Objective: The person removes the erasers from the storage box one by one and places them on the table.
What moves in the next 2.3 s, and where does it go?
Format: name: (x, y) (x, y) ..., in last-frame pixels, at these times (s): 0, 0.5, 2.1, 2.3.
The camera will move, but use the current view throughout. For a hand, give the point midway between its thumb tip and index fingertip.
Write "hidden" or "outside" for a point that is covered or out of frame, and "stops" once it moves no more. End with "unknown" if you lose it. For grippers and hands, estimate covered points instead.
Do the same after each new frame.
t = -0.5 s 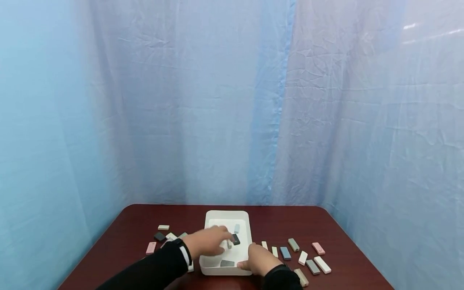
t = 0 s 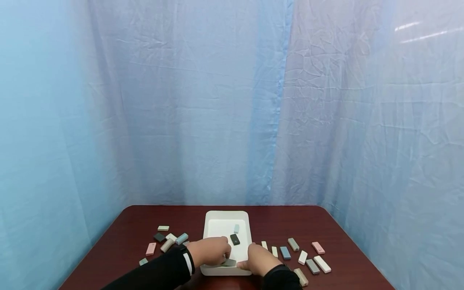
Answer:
left hand: (227, 259) (217, 257) (168, 240) (210, 237)

